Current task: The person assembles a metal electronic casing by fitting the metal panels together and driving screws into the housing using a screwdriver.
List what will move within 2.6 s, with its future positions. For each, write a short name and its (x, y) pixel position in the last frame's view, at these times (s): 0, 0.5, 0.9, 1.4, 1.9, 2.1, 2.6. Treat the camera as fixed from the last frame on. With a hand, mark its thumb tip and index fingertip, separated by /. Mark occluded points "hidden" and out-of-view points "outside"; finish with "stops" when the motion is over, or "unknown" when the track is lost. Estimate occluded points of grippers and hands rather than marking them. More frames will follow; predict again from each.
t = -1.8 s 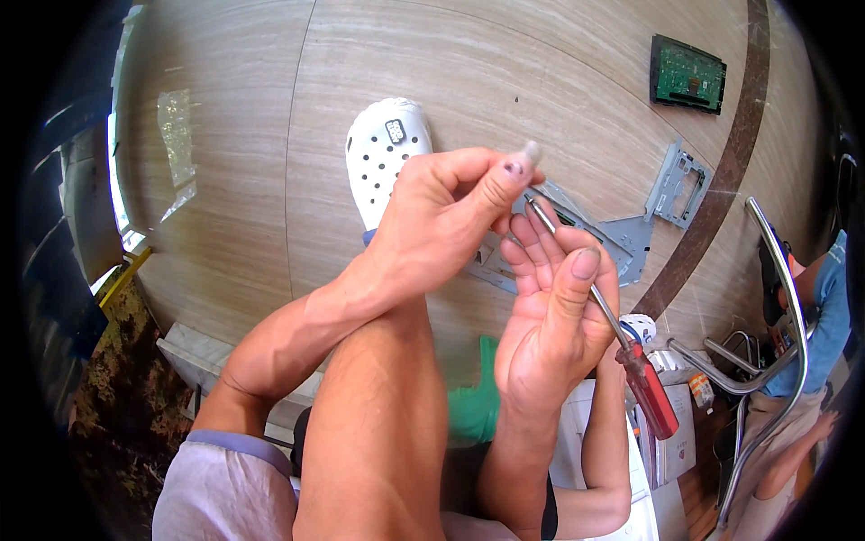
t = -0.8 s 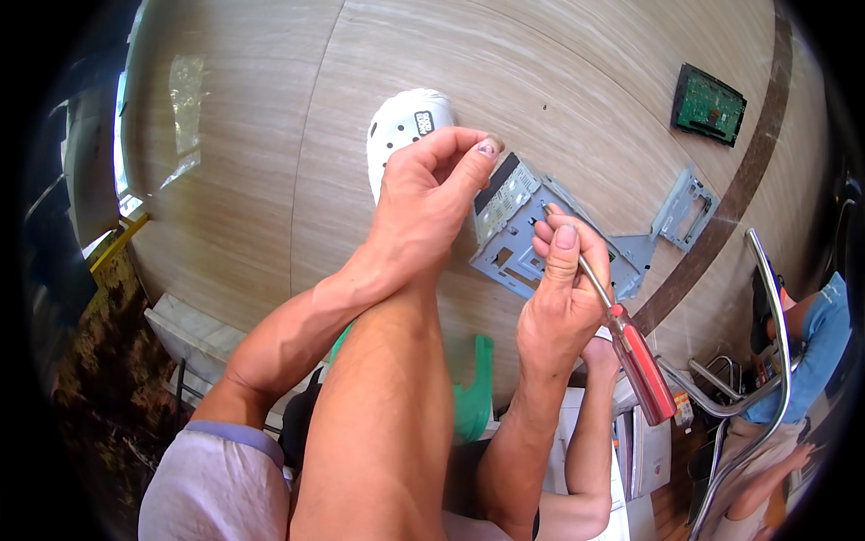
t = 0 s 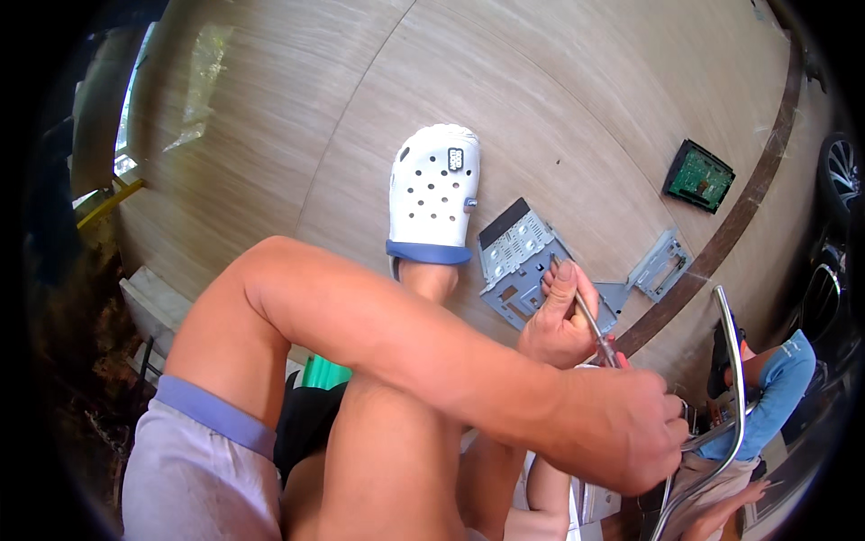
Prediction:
left hand: (633, 460)/(645, 439) (644, 440)/(641, 423) stops
right hand: (564, 264)/(563, 264) (576, 282)/(586, 272) (578, 286)/(592, 274) (580, 286)/(596, 277) (581, 285)/(596, 277) (577, 285)/(593, 277) (574, 282)/(592, 274)

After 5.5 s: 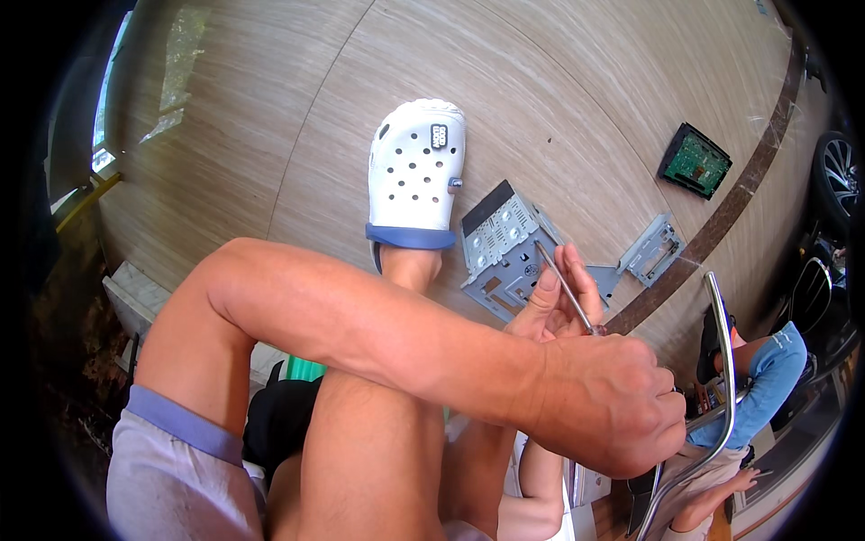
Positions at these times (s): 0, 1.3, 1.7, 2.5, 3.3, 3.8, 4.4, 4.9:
red-handled screwdriver: (589, 326) (594, 430) (611, 396) (595, 302) (600, 276) (602, 291) (634, 373) (650, 355)
left hand: (639, 436)/(633, 418) (609, 482)/(658, 435) (589, 151)/(590, 112) (528, 171)/(532, 152) (528, 183)/(536, 157) (543, 201)/(552, 179) (590, 391)/(620, 378) (614, 312)/(623, 313)
right hand: (567, 270)/(584, 268) (573, 322)/(585, 313) (597, 366)/(597, 357) (581, 289)/(580, 287) (582, 274)/(583, 277) (589, 290)/(586, 293) (606, 376)/(600, 374) (629, 345)/(620, 339)

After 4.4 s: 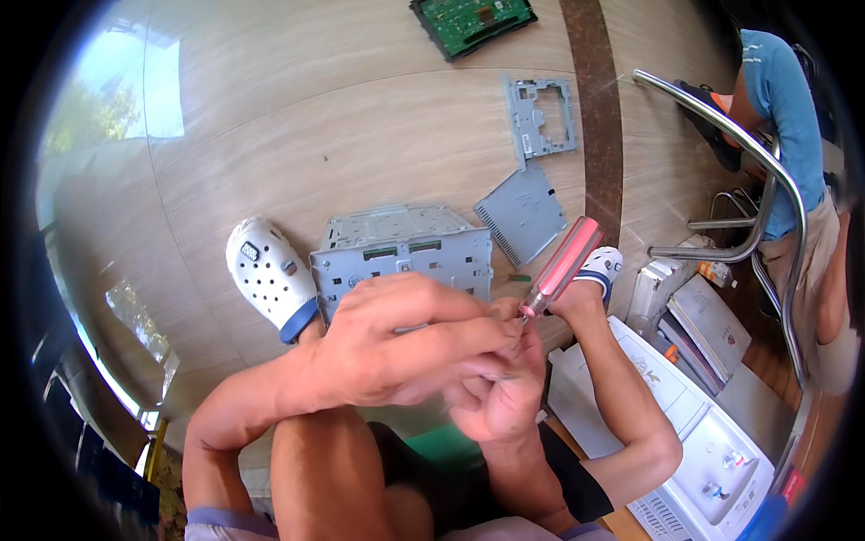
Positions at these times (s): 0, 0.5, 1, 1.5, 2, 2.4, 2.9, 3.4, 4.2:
red-handled screwdriver: (547, 288) (518, 262) (581, 336) (490, 358) (483, 353) (488, 351) (504, 354) (477, 364) (559, 368)
small metal screw: hidden hidden (386, 230) (387, 218) (396, 216) (399, 221) (418, 234) (420, 228) (476, 262)
left hand: (486, 357)/(494, 324) (415, 265)/(408, 264) (371, 199)/(388, 230) (365, 188)/(391, 231) (378, 193)/(399, 236) (381, 199)/(405, 230) (402, 209)/(419, 236) (404, 202)/(418, 239) (468, 241)/(475, 276)
right hand: (499, 325)/(491, 328) (455, 286)/(436, 290) (599, 351)/(541, 279) (478, 350)/(457, 275) (460, 332)/(451, 265) (462, 314)/(443, 246) (475, 313)/(450, 240) (429, 306)/(429, 241) (509, 312)/(492, 292)

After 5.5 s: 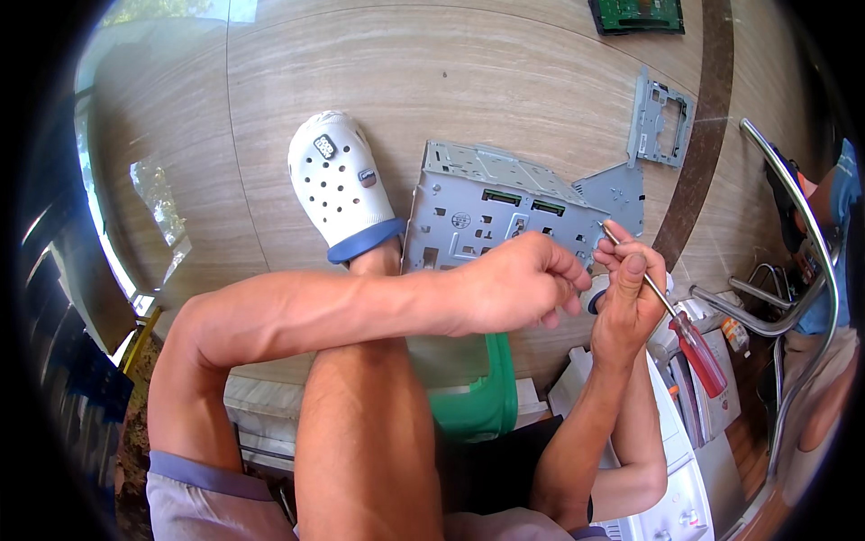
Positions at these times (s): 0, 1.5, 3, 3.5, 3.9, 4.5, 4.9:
red-handled screwdriver: (672, 312) (667, 311) (663, 303) (662, 306) (662, 305) (662, 295) (664, 298)
left hand: (567, 294)/(577, 291) (690, 480)/(701, 452) (697, 409)/(701, 386) (692, 409)/(695, 392) (692, 410)/(698, 391) (698, 397)/(705, 378) (701, 395)/(702, 374)
right hand: (637, 253)/(616, 244) (625, 248)/(612, 239) (609, 244)/(610, 232) (611, 241)/(614, 230) (613, 237)/(614, 228) (608, 236)/(613, 228) (635, 265)/(640, 236)

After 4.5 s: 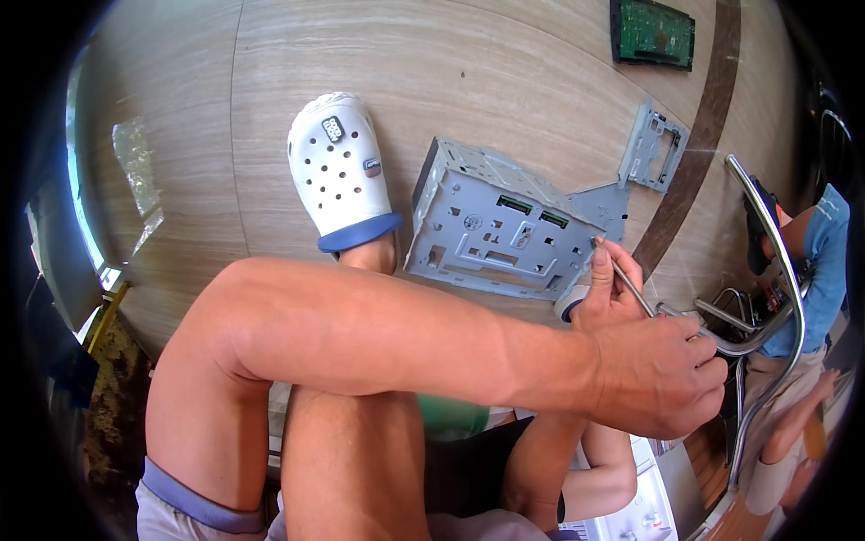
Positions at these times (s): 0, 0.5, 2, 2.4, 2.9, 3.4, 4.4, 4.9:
left hand: (679, 402)/(686, 386) (681, 401)/(684, 382) (675, 407)/(679, 380) (679, 403)/(683, 373) (699, 396)/(692, 381) (677, 401)/(683, 376) stops
right hand: (600, 250)/(604, 244) (627, 280)/(632, 255) (624, 279)/(634, 263) (629, 277)/(643, 265) (630, 277)/(649, 260) (623, 282)/(637, 263) (627, 271)/(643, 258) (618, 268)/(632, 265)

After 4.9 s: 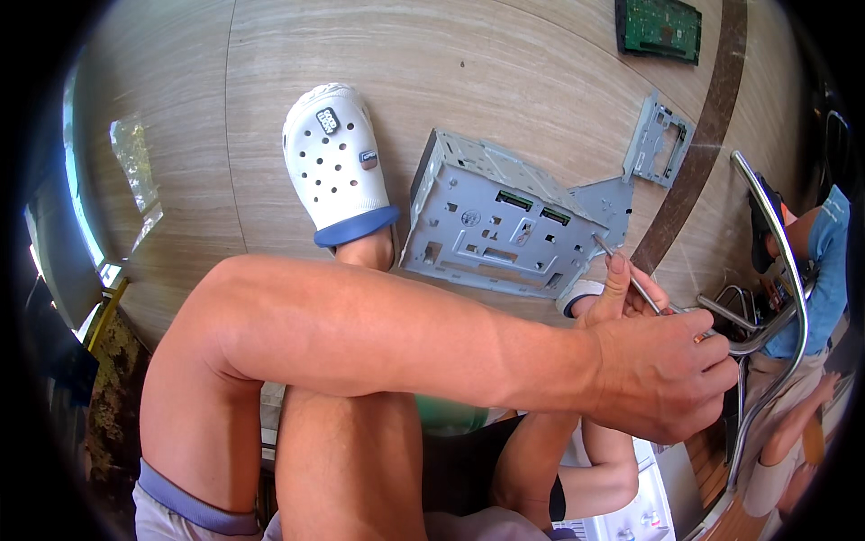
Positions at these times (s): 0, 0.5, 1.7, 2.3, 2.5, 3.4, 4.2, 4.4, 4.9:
red-handled screwdriver: (655, 308) (656, 308) (651, 312) (640, 262) (630, 232) (643, 235) stops
left hand: (681, 408)/(678, 385) (681, 406)/(683, 385) (682, 413)/(707, 394) (331, 78)/(337, 48) (335, 123)/(338, 100) (360, 124)/(360, 102) (365, 122)/(367, 98) stops
right hand: (620, 264)/(634, 262) (625, 271)/(637, 252) (631, 279)/(638, 268) (627, 240)/(615, 239) (626, 219)/(609, 219) (645, 218)/(625, 209) stops

